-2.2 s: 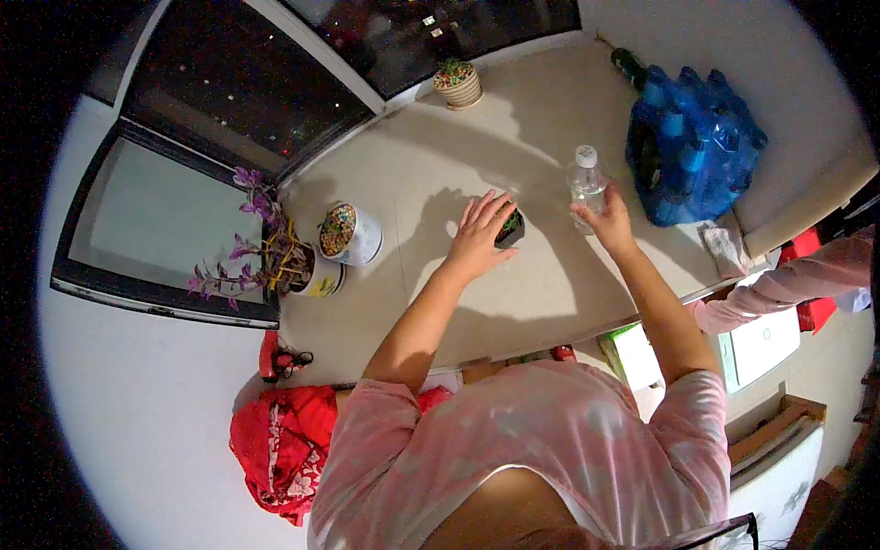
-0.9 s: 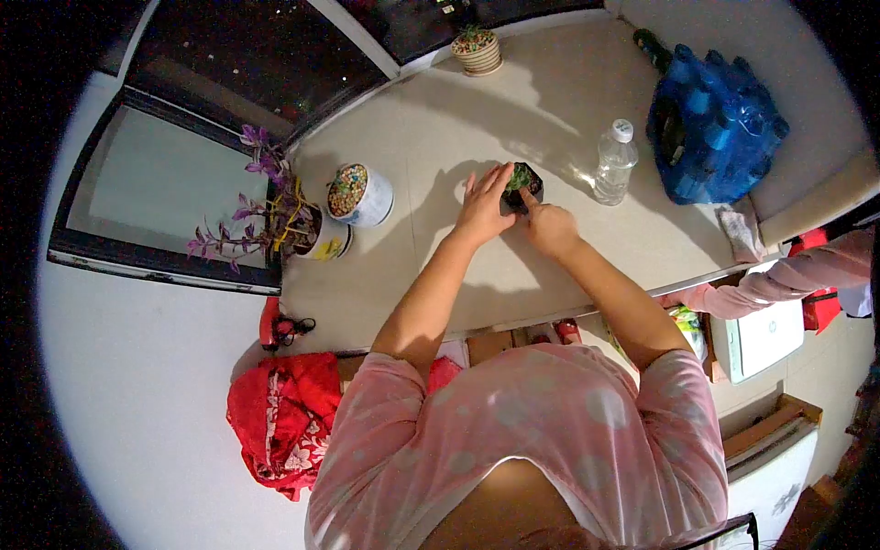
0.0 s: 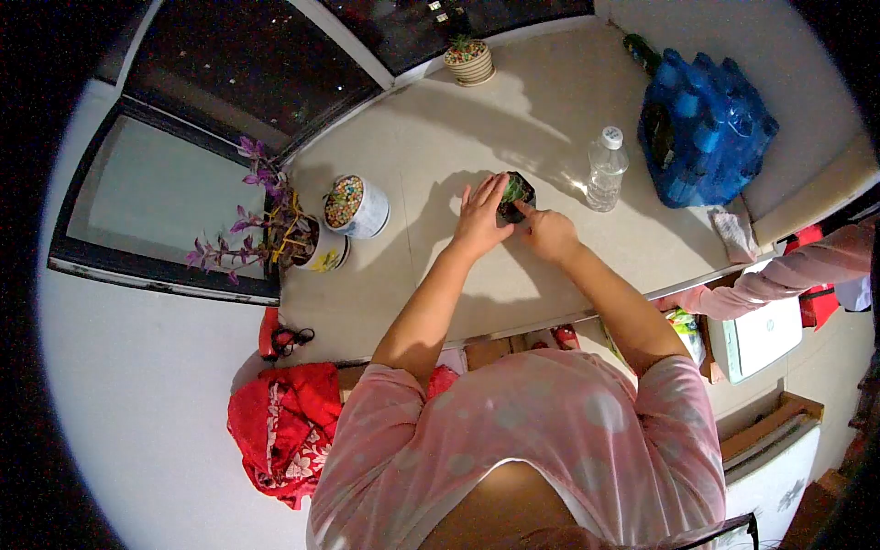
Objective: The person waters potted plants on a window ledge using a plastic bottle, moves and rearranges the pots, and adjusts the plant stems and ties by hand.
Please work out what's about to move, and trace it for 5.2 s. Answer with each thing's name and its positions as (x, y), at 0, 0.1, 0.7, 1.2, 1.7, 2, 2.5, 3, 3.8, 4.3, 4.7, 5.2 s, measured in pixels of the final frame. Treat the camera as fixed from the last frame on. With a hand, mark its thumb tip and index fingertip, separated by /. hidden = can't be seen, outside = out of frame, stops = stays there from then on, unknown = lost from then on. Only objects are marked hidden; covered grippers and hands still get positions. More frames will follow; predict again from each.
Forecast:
clear plastic water bottle: (605, 172) (605, 172) (607, 170) (586, 174) (579, 178) (580, 173) (588, 174) (591, 185) (590, 179) (583, 161) (581, 156) (585, 169)
left hand: (510, 226)/(505, 175) (512, 226)/(505, 175) (506, 232)/(476, 183) (514, 229)/(495, 180) (516, 230)/(494, 184) (515, 234)/(488, 189) (514, 238)/(480, 192) (513, 242)/(480, 197) (519, 232)/(477, 188) (521, 217)/(481, 173) (507, 215)/(485, 163) (507, 214)/(487, 162)
right hand: (528, 233)/(520, 203) (532, 229)/(522, 204) (589, 182)/(621, 150) (594, 201)/(594, 155) (593, 197)/(574, 161) (596, 193)/(578, 157) (606, 191)/(588, 155) (603, 207)/(588, 166) (603, 199)/(590, 163) (592, 179)/(580, 150) (591, 171)/(576, 142) (594, 185)/(579, 157)

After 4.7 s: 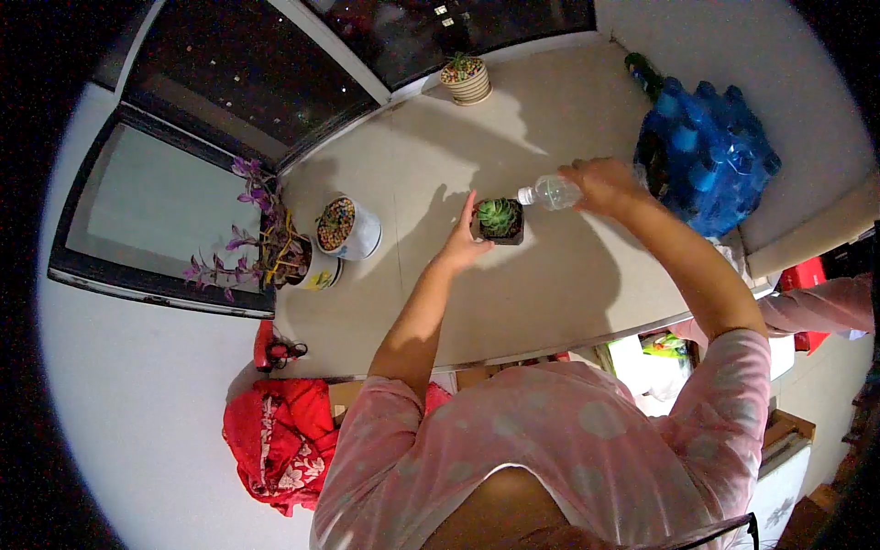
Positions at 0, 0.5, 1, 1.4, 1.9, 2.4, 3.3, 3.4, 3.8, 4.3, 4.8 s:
clear plastic water bottle: (569, 190) (572, 203) (566, 204) (601, 185) stops
small black pot with green succulent: (499, 220) (498, 219) (499, 220) (482, 207) (470, 208) (458, 201) (446, 143) (450, 134) (424, 108) (416, 96) (422, 101)
left hand: (493, 244)/(473, 192) (493, 244)/(475, 190) (499, 247)/(486, 198) (491, 233)/(468, 193) (481, 231)/(455, 194) (471, 226)/(446, 186) (447, 167)/(424, 135) (441, 162)/(414, 138) (434, 155)/(412, 141) stops
right hand: (579, 206)/(565, 175) (581, 221)/(567, 191) (571, 230)/(573, 187) (585, 197)/(616, 168) (588, 192)/(617, 170) (522, 235)/(536, 189) (449, 165)/(456, 130) (454, 153)/(463, 124) (423, 124)/(434, 102) (411, 111)/(424, 96) (418, 119)/(434, 95)

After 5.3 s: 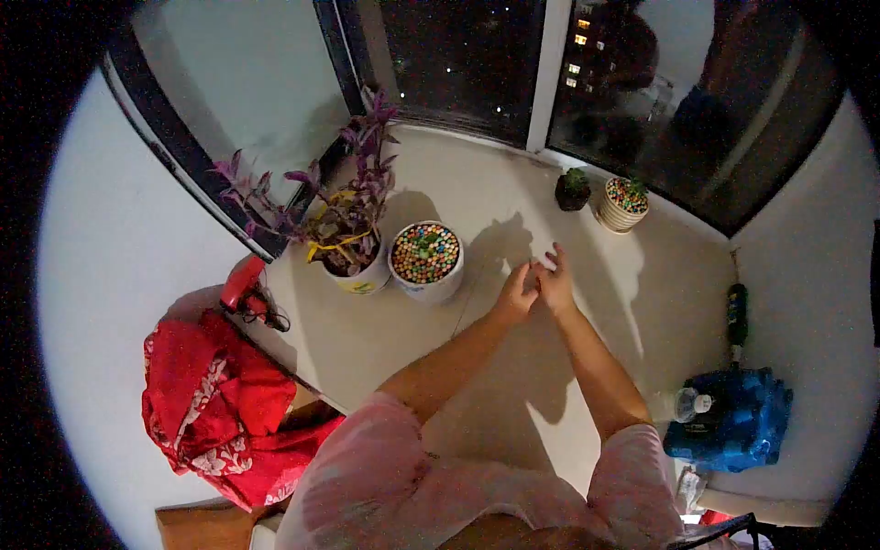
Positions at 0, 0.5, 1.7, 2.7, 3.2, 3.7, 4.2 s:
clear plastic water bottle: (679, 404) (679, 404) (679, 404) (676, 404) (668, 399) (639, 408) (639, 413)
white and blue plant pot with colorful pebbles: (426, 260) (428, 259) (562, 362) stops
left hand: (538, 287)/(531, 259) (396, 281)/(389, 280) (546, 382)/(531, 356) (553, 362)/(553, 339) (555, 369)/(555, 356) (565, 376)/(564, 369) (577, 384)/(588, 378)
right hand: (533, 262)/(556, 244) (455, 278)/(467, 260) (589, 390)/(596, 366) (656, 410)/(685, 401) (644, 408)/(673, 398) (617, 413)/(641, 405) (617, 414)/(640, 406)

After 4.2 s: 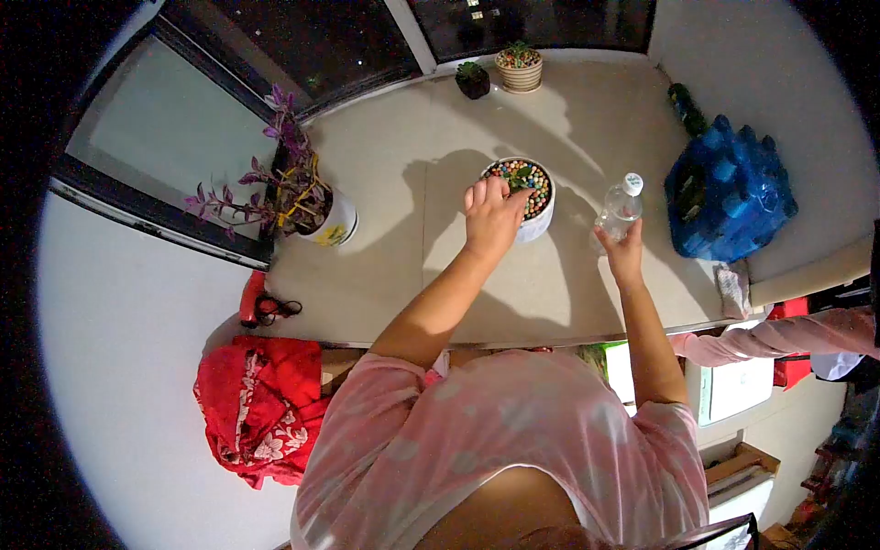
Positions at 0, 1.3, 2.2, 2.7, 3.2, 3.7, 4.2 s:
clear plastic water bottle: (619, 214) (579, 196) (557, 211) (545, 180) (449, 111) (429, 150) (418, 163)
left hand: (522, 203)/(529, 193) (526, 241)/(529, 237) (554, 258)/(564, 246) (532, 206)/(515, 161) (482, 142)/(462, 122) (458, 161)/(440, 149) (448, 172)/(431, 161)
right hand: (599, 228)/(620, 212) (603, 220)/(592, 170) (580, 236)/(583, 184) (562, 187)/(546, 159) (531, 115)/(522, 66) (585, 223)/(585, 202) (591, 234)/(590, 221)

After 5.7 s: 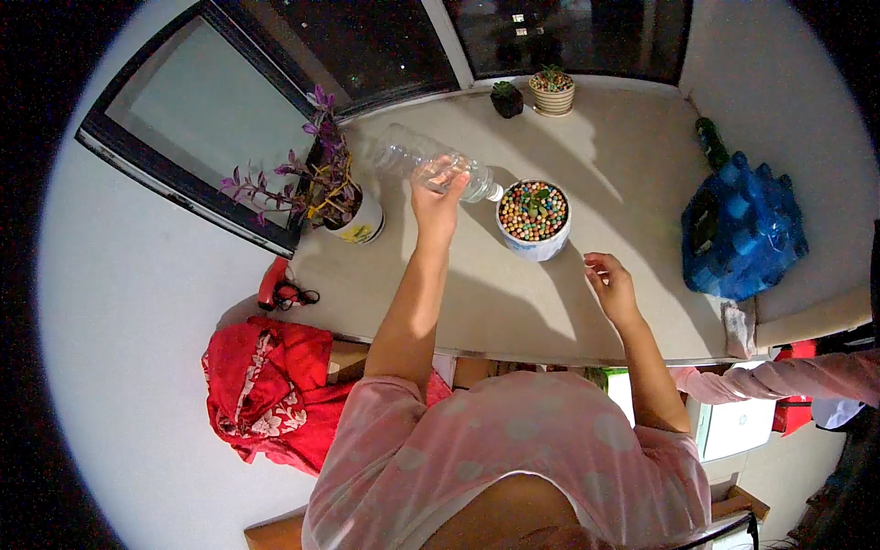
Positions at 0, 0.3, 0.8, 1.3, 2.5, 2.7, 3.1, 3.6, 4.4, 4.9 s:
clear plastic water bottle: (435, 164) (438, 162) (448, 175) (460, 174) (460, 158) (456, 148) (478, 126) (470, 133) (443, 157) (450, 159)
left hand: (465, 175)/(442, 161) (470, 175)/(448, 160) (478, 192)/(460, 174) (491, 193)/(474, 175) (487, 178)/(469, 160) (483, 166)/(465, 149) (505, 145)/(487, 128) (496, 151)/(476, 134) (467, 177)/(449, 159) (478, 181)/(457, 161)
right hand: (588, 271)/(588, 259) (590, 270)/(592, 257) (590, 270)/(589, 257) (590, 273)/(590, 262) (595, 272)/(595, 261) (595, 269)/(595, 258) (605, 267)/(606, 256) (603, 266)/(604, 256) (587, 272)/(587, 261) (592, 276)/(591, 263)

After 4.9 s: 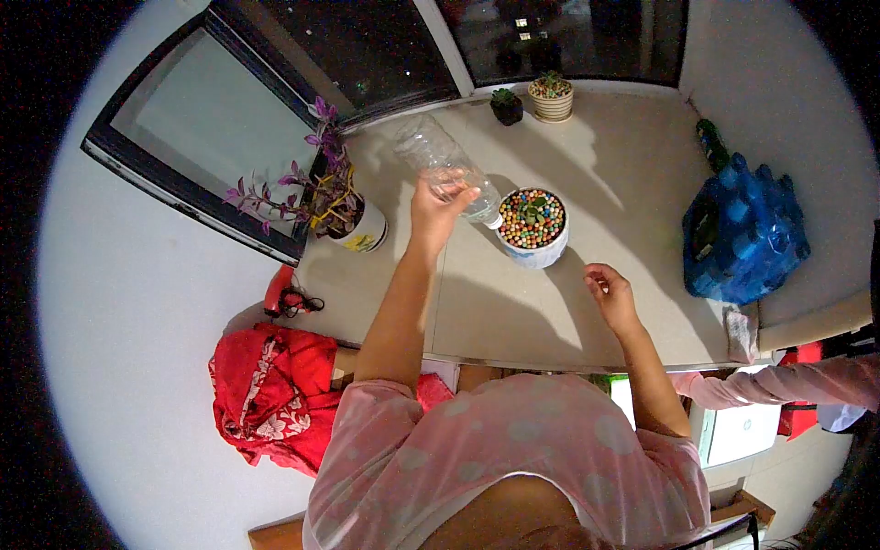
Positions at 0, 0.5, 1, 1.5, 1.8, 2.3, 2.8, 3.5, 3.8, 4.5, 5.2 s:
clear plastic water bottle: (447, 169) (472, 175) (520, 169) (568, 169) (613, 155) (617, 148) (615, 154) (618, 174) (622, 165) (617, 155) (607, 183)
left hand: (475, 190)/(454, 171) (499, 196)/(478, 176) (537, 207)/(514, 170) (533, 212)/(509, 159) (511, 235)/(473, 203) (528, 248)/(499, 208) stops
right hand: (590, 282)/(589, 270) (588, 280)/(588, 269) (549, 227)/(560, 189) (546, 210)/(563, 168) (586, 180)/(601, 158) (590, 169)/(603, 153) (591, 174)/(603, 159) (595, 193)/(609, 177) (602, 177)/(614, 167) (596, 167)/(610, 155) (581, 201)/(596, 184)

